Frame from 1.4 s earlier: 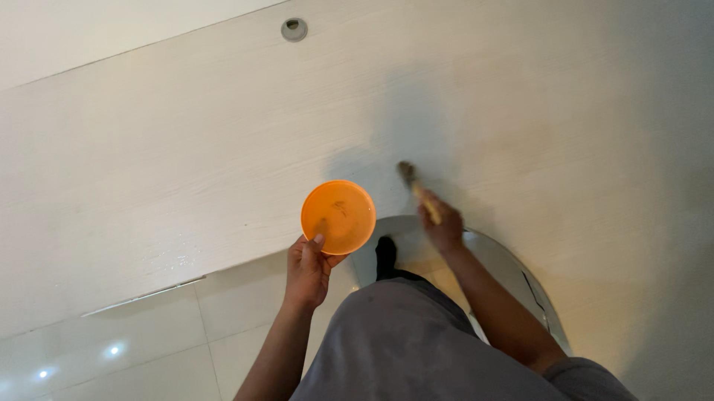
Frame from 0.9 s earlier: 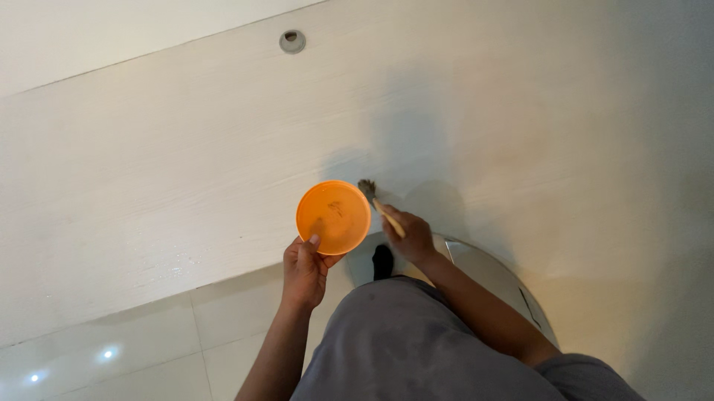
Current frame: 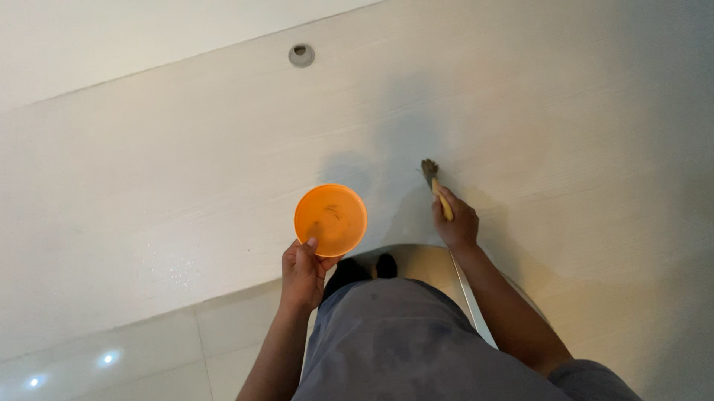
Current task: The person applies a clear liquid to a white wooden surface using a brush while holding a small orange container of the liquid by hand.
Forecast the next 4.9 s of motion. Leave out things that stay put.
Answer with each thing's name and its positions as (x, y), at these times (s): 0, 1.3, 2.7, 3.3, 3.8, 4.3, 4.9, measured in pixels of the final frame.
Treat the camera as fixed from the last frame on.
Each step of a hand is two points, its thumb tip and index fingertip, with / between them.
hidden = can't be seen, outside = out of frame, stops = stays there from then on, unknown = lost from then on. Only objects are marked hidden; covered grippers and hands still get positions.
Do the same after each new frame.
small orange plastic bowl: (330, 221) (338, 221) (362, 195) (361, 195) (363, 196) (361, 200) (347, 189)
paintbrush with wooden handle: (437, 188) (429, 183) (437, 172) (439, 107) (445, 111) (447, 107) (438, 197)
left hand: (310, 237)/(325, 231) (321, 237)/(332, 229) (345, 213)/(353, 195) (341, 216)/(349, 196) (340, 214)/(350, 194) (338, 218)/(349, 198) (325, 206)/(339, 193)
right hand: (432, 201)/(437, 188) (425, 194)/(429, 179) (447, 185)/(433, 178) (447, 79)/(438, 99) (451, 81)/(446, 100) (455, 74)/(449, 95) (461, 213)/(436, 204)

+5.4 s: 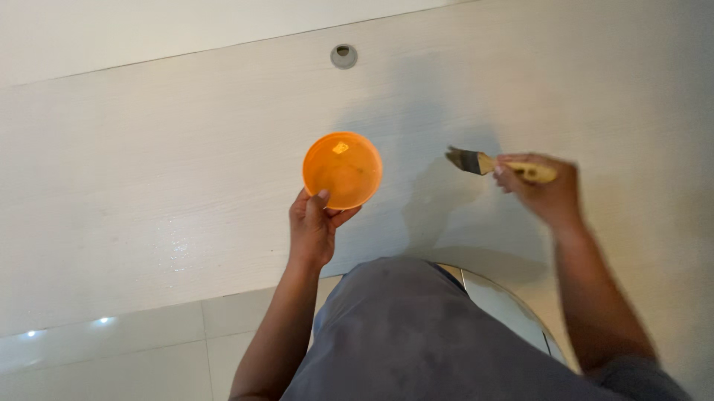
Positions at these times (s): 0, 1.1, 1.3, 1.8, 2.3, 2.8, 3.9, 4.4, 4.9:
small orange plastic bowl: (343, 170) (331, 183) (331, 185) (330, 188) (333, 187) (334, 188) (336, 194) stops
paintbrush with wooden handle: (498, 166) (433, 184) (422, 187) (428, 179) (468, 168) (470, 166) (423, 168) (453, 151) (478, 140)
left hand: (324, 188)/(334, 179) (313, 200)/(323, 192) (313, 202)/(322, 192) (314, 207)/(321, 197) (315, 204)/(324, 193) (316, 206)/(325, 195) (317, 212)/(326, 201) stops
right hand: (499, 169)/(501, 160) (430, 194)/(433, 182) (424, 196)/(424, 186) (428, 189)/(432, 176) (465, 177)/(471, 168) (469, 175)/(474, 165) (424, 181)/(427, 170) (449, 162)/(456, 151) (473, 149)/(478, 141)

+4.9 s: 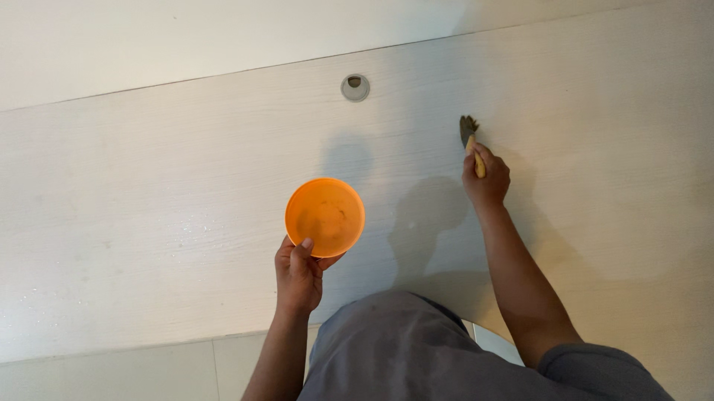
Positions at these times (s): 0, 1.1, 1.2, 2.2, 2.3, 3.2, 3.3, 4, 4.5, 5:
small orange plastic bowl: (325, 217) (325, 221) (323, 220) (329, 224) (328, 225) (330, 226) (330, 226) (339, 230) stops
paintbrush with wooden handle: (472, 146) (430, 148) (464, 139) (437, 129) (425, 132) (475, 109) (479, 107) (468, 92) (469, 93) (444, 106)
left hand: (306, 237)/(316, 225) (306, 241)/(316, 227) (306, 240)/(316, 228) (310, 244)/(321, 230) (309, 244)/(320, 230) (310, 247)/(319, 234) (310, 246)/(320, 234) (320, 249)/(329, 236) stops
right hand: (466, 155)/(472, 146) (435, 157)/(437, 146) (466, 148)/(469, 138) (439, 138)/(442, 126) (427, 143)/(429, 132) (471, 118)/(475, 106) (477, 113)/(481, 105) (462, 97)/(467, 87) (463, 100)/(467, 91) (445, 114)/(447, 103)

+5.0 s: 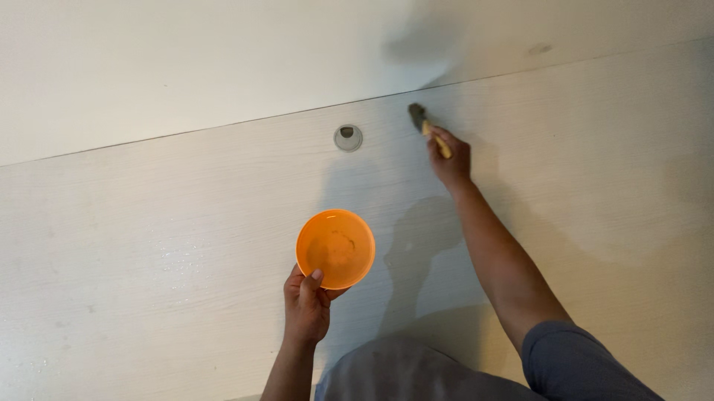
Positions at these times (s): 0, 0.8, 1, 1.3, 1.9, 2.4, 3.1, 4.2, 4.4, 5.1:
paintbrush with wooden handle: (428, 130) (449, 138) (434, 143) (416, 150) (411, 156) (426, 156) (423, 160) (447, 162) (427, 168) (420, 175)
right hand: (430, 138)/(431, 128) (445, 145)/(450, 136) (432, 152)/(436, 141) (417, 158)/(419, 148) (414, 164)/(415, 154) (425, 164)/(430, 152) (421, 170)/(425, 158) (444, 168)/(448, 160) (425, 178)/(430, 166) (419, 185)/(423, 172)

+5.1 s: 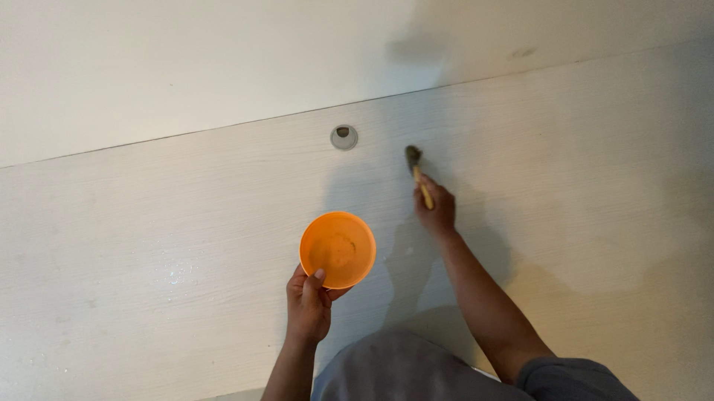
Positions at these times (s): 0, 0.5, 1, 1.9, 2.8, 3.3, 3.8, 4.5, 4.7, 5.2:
small orange plastic bowl: (338, 250) (333, 248) (329, 249) (320, 253) (311, 254) (301, 254) (305, 257) stops
paintbrush with wooden handle: (418, 176) (447, 172) (430, 178) (433, 172) (383, 182) (419, 175) (426, 166) (422, 172) (410, 178) (416, 181)
left hand: (319, 268)/(329, 254) (316, 266)/(326, 255) (311, 267)/(321, 255) (303, 271)/(312, 258) (296, 274)/(303, 258) (287, 275)/(293, 260) (290, 277)/(296, 262) (291, 276)/(298, 263) stops
right hand: (418, 186)/(421, 173) (444, 180)/(448, 171) (428, 186)/(431, 176) (428, 178)/(433, 169) (386, 190)/(388, 181) (416, 182)/(418, 174) (422, 175)/(426, 166) (419, 180)/(423, 173) (407, 189)/(412, 178) (412, 190)/(415, 182)

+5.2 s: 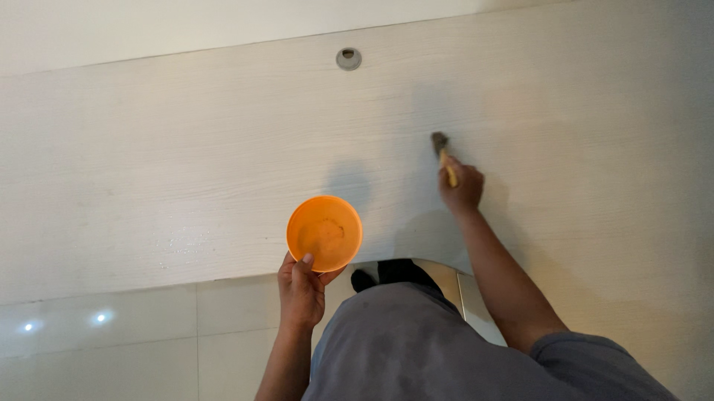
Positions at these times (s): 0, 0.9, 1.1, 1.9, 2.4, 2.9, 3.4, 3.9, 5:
small orange plastic bowl: (325, 234) (324, 235) (324, 235) (327, 233) (330, 233) (334, 232) (342, 232) (331, 236) (328, 231)
paintbrush with wooden handle: (445, 158) (438, 168) (384, 182) (383, 190) (421, 183) (445, 182) (395, 189) (417, 174) (438, 182)
left hand: (308, 252)/(315, 240) (306, 252)/(315, 238) (306, 253)/(315, 239) (309, 252)/(318, 238) (311, 250)/(321, 237) (315, 249)/(325, 235) (324, 248)/(334, 234) (315, 253)/(323, 239) (310, 248)/(320, 236)
right hand: (439, 168)/(443, 160) (432, 181)/(438, 169) (387, 194)/(386, 182) (384, 201)/(385, 191) (417, 197)/(422, 184) (440, 192)/(443, 183) (398, 200)/(396, 191) (411, 186)/(415, 177) (433, 193)/(437, 182)

